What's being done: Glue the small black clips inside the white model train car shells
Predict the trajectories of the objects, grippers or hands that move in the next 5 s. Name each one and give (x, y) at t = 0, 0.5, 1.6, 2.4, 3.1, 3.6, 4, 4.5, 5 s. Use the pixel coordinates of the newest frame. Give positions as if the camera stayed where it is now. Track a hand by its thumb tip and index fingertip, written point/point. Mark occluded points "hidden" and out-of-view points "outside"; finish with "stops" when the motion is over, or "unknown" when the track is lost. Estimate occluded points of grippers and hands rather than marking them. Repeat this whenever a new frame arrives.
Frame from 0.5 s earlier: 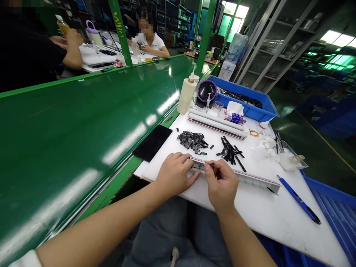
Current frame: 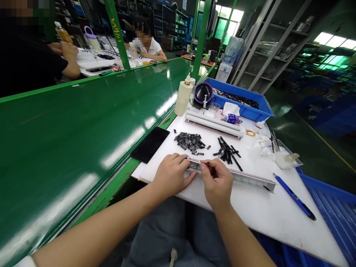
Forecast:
white model train car shell with red stripe: (233, 174) (226, 171) (227, 174) (225, 157) (198, 163) stops
small black clip: hidden hidden hidden hidden (236, 157) (252, 157) (247, 155) (256, 158) (267, 166)
left hand: (195, 171)/(191, 165) (194, 168)/(189, 166) (194, 171)/(191, 165) (241, 169)/(233, 146) (207, 169)/(215, 162) (260, 159)/(250, 160) (252, 157)/(245, 158) (253, 162)/(251, 165) (263, 170)/(267, 175)

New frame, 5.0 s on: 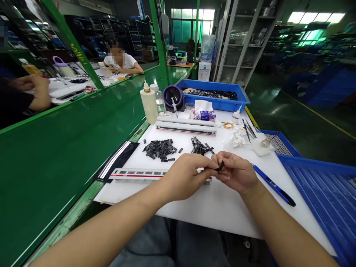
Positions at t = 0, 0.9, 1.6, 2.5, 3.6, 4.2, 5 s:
white model train car shell with red stripe: (159, 175) (159, 175) (159, 175) (159, 175) (159, 175) (147, 187) (148, 187)
small black clip: (221, 165) (215, 160) (212, 162) (214, 154) (213, 159) (201, 174) (200, 170)
small black clip: hidden hidden (188, 151) (208, 154) (213, 166) stops
left hand: (215, 171)/(221, 175) (215, 169)/(215, 171) (190, 154)/(191, 155) (210, 155)/(208, 155) (172, 150)/(172, 153) (192, 177)/(199, 164) (192, 178)/(200, 174)
right hand: (222, 160)/(220, 164) (219, 155)/(219, 163) (216, 159)/(216, 164) (218, 155)/(216, 152) (218, 158)/(216, 160) (210, 176)/(206, 179) (230, 148)/(237, 136)

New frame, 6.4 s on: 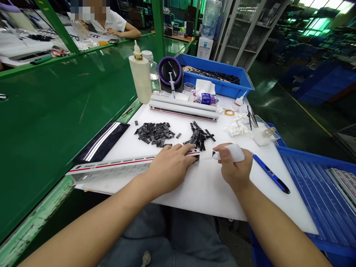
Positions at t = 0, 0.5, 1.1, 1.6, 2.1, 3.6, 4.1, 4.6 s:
small white squeeze glue bottle: (231, 154) (226, 152) (225, 151) (225, 151) (226, 151) (234, 131) (226, 137) (225, 137)
right hand: (221, 148)/(214, 154) (215, 147)/(211, 151) (215, 146)/(210, 152) (214, 146)/(210, 153) (215, 146)/(211, 152) (231, 134)/(236, 127) (220, 142)/(226, 131) (279, 122)/(283, 125)

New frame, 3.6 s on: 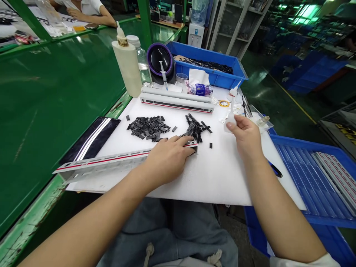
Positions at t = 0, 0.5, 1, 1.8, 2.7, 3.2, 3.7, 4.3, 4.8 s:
white model train car shell with red stripe: (128, 161) (125, 163) (125, 161) (130, 159) (130, 159) (127, 160) (128, 158) (132, 155) (134, 152)
small white squeeze glue bottle: (230, 121) (221, 128) stops
thin metal applicator needle: hidden hidden (268, 116) (219, 139) (207, 143) (302, 107) (270, 116) hidden hidden
right hand: (227, 124)/(232, 117) (216, 133)/(222, 122) (272, 110)/(276, 113) (236, 127)/(235, 131) (213, 137)/(211, 138) (297, 108)/(295, 109) (274, 111)/(273, 112) (210, 150)/(205, 142) (203, 151)/(195, 143)

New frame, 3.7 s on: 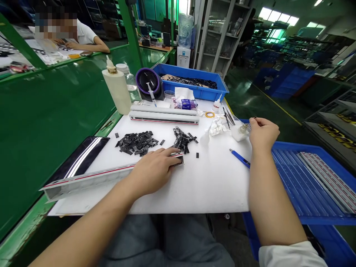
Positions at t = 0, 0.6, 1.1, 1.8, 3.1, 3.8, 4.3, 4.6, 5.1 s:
white model train car shell with red stripe: (115, 176) (119, 173) (121, 169) (120, 173) (143, 177) (141, 174) (180, 169) (184, 174) (180, 168)
small black clip: (180, 159) (181, 160) (181, 160) hidden hidden hidden hidden hidden (210, 164)
small black clip: (197, 155) (197, 155) hidden hidden (202, 158) (199, 156) (233, 126) (205, 144) (139, 185)
left hand: (172, 165)/(181, 165) (174, 165)/(182, 166) (173, 165)/(183, 165) (176, 161)/(184, 160) (196, 178)/(192, 173) (134, 191)/(147, 169) (174, 179)/(181, 165) (147, 199)/(160, 179) (146, 183)/(148, 164)
right hand: (251, 120)/(251, 120) (195, 160)/(190, 154) (190, 162)/(182, 155) (195, 159)/(183, 148) (205, 154)/(201, 154) (203, 155)/(198, 160) (239, 126)/(235, 124) unknown

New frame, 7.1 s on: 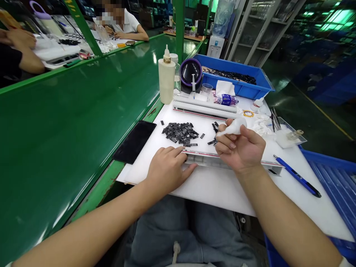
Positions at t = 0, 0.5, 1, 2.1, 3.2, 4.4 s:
small white squeeze glue bottle: (235, 127) (212, 156) (209, 156) (208, 154) (210, 154) (315, 114)
right hand: (240, 125)/(232, 126) (197, 155)/(196, 157) (195, 154)/(194, 157) (196, 154)/(194, 156) (198, 153)/(198, 160) (310, 117)/(299, 110)

